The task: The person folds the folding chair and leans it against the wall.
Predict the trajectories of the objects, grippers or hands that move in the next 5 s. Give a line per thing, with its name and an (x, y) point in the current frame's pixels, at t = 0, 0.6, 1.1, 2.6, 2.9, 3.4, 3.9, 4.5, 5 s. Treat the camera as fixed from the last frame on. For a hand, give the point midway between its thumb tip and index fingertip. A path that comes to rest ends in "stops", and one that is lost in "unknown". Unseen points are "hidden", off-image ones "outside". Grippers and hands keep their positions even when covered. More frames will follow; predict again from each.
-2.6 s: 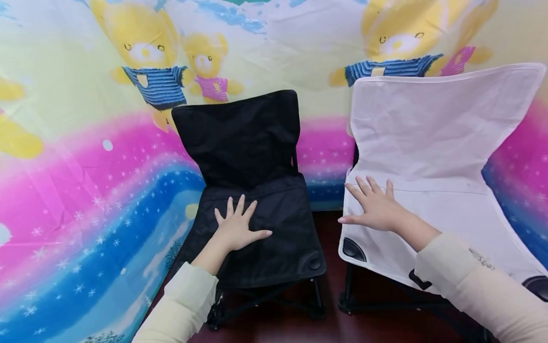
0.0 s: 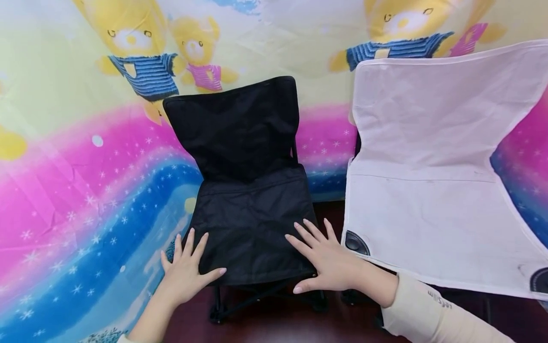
left hand: (218, 250) (209, 256) (206, 261) (192, 272) (192, 276) (185, 275) (189, 271) (186, 271) (187, 267)
right hand: (291, 261) (293, 271) (301, 272) (316, 267) (318, 266) (320, 264) (322, 261) (318, 261) (314, 258)

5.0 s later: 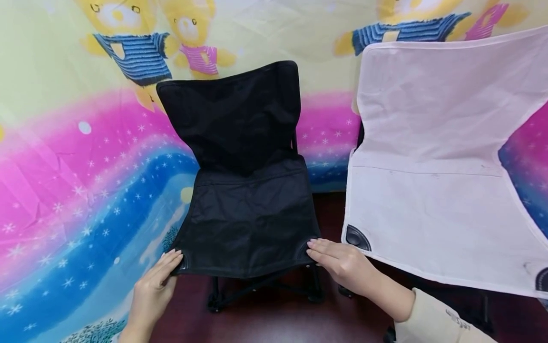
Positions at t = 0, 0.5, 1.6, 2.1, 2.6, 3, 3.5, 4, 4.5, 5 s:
left hand: (181, 263) (183, 258) (188, 253) (191, 245) (193, 242) (194, 239) (198, 235) (200, 230) (202, 225) (205, 222)
right hand: (314, 255) (310, 253) (307, 245) (305, 239) (303, 234) (301, 231) (298, 227) (295, 224) (293, 220) (291, 217)

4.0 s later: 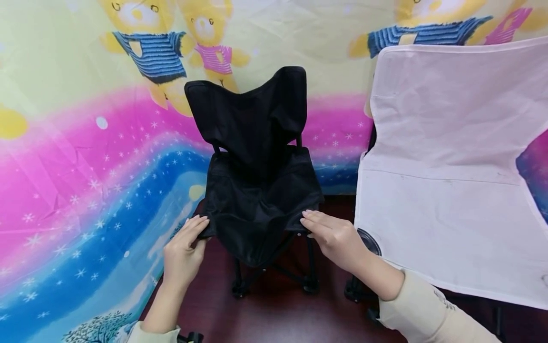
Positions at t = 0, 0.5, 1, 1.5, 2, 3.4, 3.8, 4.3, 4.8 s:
left hand: (210, 227) (213, 223) (216, 219) (217, 216) (220, 212) (225, 207) (228, 206) stops
right hand: (307, 225) (305, 221) (302, 217) (299, 215) (298, 212) unknown

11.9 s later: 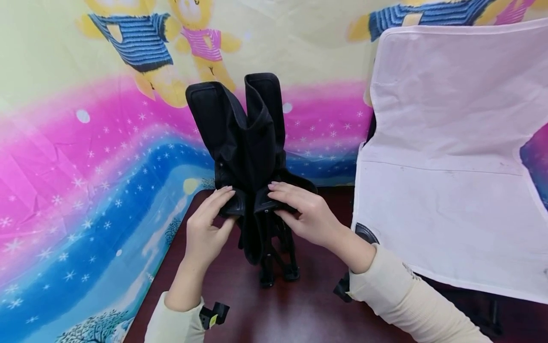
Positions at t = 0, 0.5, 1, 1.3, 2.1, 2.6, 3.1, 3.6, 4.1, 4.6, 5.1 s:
left hand: (239, 202) (236, 202) (230, 204) (227, 205) (222, 214) (226, 223) (235, 233) (239, 238) (246, 245) (246, 250) (249, 256)
right hand: (273, 205) (275, 204) (278, 203) (284, 203) (291, 213) (292, 221) (293, 228) (294, 232) (297, 234) (297, 239) (298, 242)

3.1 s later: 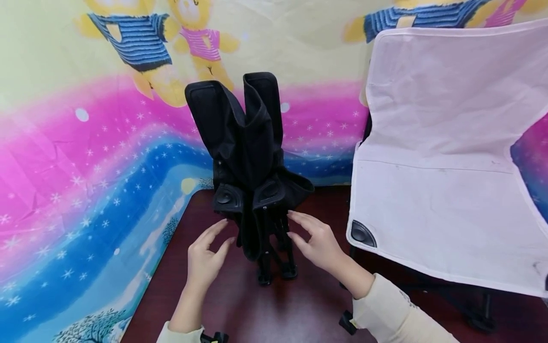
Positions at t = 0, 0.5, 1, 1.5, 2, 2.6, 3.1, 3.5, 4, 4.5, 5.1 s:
left hand: (233, 230) (237, 236) (244, 243) (244, 248) (247, 254) (251, 254) (254, 255) (256, 257) (257, 254) (254, 257) (259, 250)
right hand: (291, 225) (291, 229) (295, 231) (295, 237) (296, 240) (296, 243) (294, 245) (293, 243) (291, 242) (290, 242) (291, 237)

